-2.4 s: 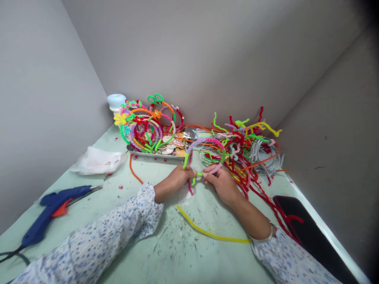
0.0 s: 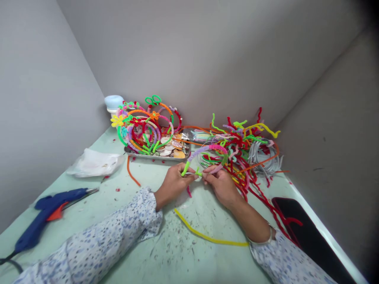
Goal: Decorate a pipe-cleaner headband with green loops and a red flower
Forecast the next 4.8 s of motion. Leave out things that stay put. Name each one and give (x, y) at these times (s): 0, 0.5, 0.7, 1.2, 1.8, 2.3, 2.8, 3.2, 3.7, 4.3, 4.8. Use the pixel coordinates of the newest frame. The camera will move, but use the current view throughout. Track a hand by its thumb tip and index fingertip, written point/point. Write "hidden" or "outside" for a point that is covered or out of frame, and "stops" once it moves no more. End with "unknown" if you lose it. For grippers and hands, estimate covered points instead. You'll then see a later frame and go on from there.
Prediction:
multicolored pipe-cleaner headband: (209, 148) (209, 146) (208, 145) (206, 148) (202, 150) (202, 142) stops
left hand: (198, 176)/(195, 175) (199, 175)/(196, 173) (199, 174)/(195, 173) (195, 176)/(192, 178) (194, 175)/(190, 179) (195, 170)/(190, 178) (195, 173)/(192, 177) (197, 174)/(197, 178) (198, 174)/(198, 177) (199, 174)/(195, 166) (198, 174)/(199, 172)

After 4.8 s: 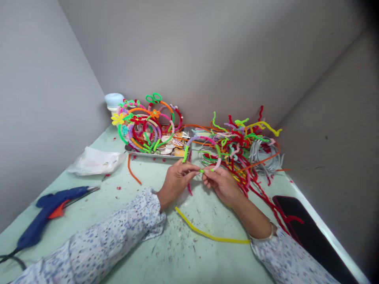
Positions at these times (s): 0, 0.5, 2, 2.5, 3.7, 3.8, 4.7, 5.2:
left hand: (199, 172)/(200, 171) (198, 171)/(201, 173) (197, 173)/(197, 179) (197, 178)/(200, 177) (201, 174)/(197, 176) (201, 174)/(196, 176) (200, 170)/(195, 176) (196, 170)/(197, 169)

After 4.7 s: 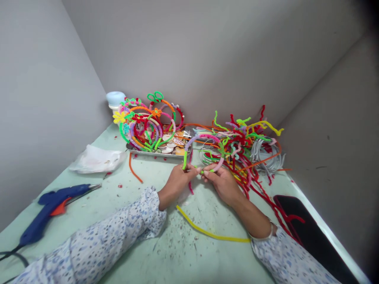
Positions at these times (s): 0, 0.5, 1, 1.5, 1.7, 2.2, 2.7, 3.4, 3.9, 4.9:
multicolored pipe-cleaner headband: (205, 136) (208, 136) (209, 136) (209, 137) (209, 137) (209, 137) (207, 138) (207, 139) (211, 141) (206, 146)
left hand: (201, 168)/(196, 175) (197, 169)/(198, 168) (197, 170)/(200, 169) (197, 170)/(201, 169) (197, 170)/(200, 171) (196, 169)/(199, 170) (197, 170)/(199, 175) (197, 171)/(199, 178) (195, 176)/(198, 174) (199, 174)/(196, 176)

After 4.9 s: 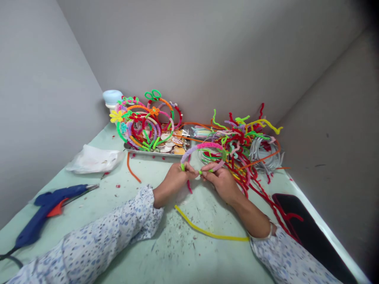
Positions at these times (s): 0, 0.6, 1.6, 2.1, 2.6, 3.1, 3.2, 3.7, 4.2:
multicolored pipe-cleaner headband: (205, 145) (201, 146) (209, 136) (204, 136) (201, 138) (192, 130) (192, 129) (189, 128) (188, 130)
left hand: (198, 173)/(196, 175) (196, 173)/(190, 177) (194, 171)/(200, 170) (194, 168)/(199, 169) (193, 168)/(198, 170) (185, 161)/(188, 161) (185, 160)/(187, 160) stops
right hand: (203, 172)/(202, 171) (203, 173)/(202, 173) (208, 168)/(206, 166) (211, 166)/(207, 163) (210, 163)/(205, 166) (234, 151)/(230, 149) (236, 157)/(232, 156) (217, 159)/(218, 163) (214, 156)/(213, 161)

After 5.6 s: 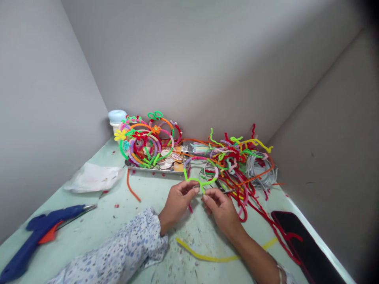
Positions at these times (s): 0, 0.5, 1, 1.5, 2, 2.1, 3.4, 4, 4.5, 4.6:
multicolored pipe-cleaner headband: (201, 159) (199, 159) (200, 161) (200, 160) (200, 159) (200, 160) (221, 158) (212, 166) (208, 166) (209, 166)
short green pipe cleaner: (203, 189) (195, 197) (195, 196) (193, 199) (194, 195) (195, 195) (199, 211) (203, 222) stops
left hand: (200, 189)/(200, 184) (191, 181)/(193, 186) (190, 179)/(193, 182) (188, 178)/(192, 184) (186, 176)/(190, 179) (186, 176)/(189, 179) (197, 186)/(199, 185) (207, 196)/(201, 189) (206, 196)/(201, 191) (206, 196)/(202, 192)
right hand: (205, 196)/(205, 198) (201, 205)/(201, 209) (200, 208)/(201, 212) (201, 213)/(203, 219) (204, 206)/(206, 214) (204, 204)/(207, 214) (223, 184)/(221, 185) (217, 189)/(215, 188) (215, 191)/(212, 189) (216, 191)/(212, 190)

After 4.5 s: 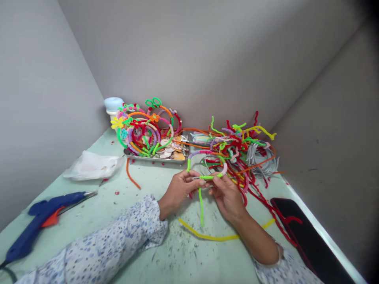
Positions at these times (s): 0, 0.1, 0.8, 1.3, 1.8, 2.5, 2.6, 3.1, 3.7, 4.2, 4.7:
multicolored pipe-cleaner headband: (208, 152) (208, 153) (209, 153) (209, 156) (211, 157) (209, 157) (207, 156) (207, 158) stops
short green pipe cleaner: (202, 207) (200, 207) (199, 207) (203, 211) (208, 211) (197, 201) (197, 202) (197, 205) (199, 205) (197, 206) (208, 181)
left hand: (204, 182)/(200, 178) (205, 181)/(201, 179) (206, 183)/(203, 183) (208, 185)/(205, 186) (209, 184)/(207, 184) (205, 178)/(203, 176) (205, 177)/(203, 176) (206, 180)/(205, 179) stops
right hand: (214, 176)/(212, 176) (215, 177)/(211, 176) (211, 180)/(207, 179) (211, 182)/(205, 179) (213, 179)/(206, 176) (219, 179)/(216, 187) (218, 183)/(221, 183) (212, 187)/(205, 177) (212, 185)/(207, 177) stops

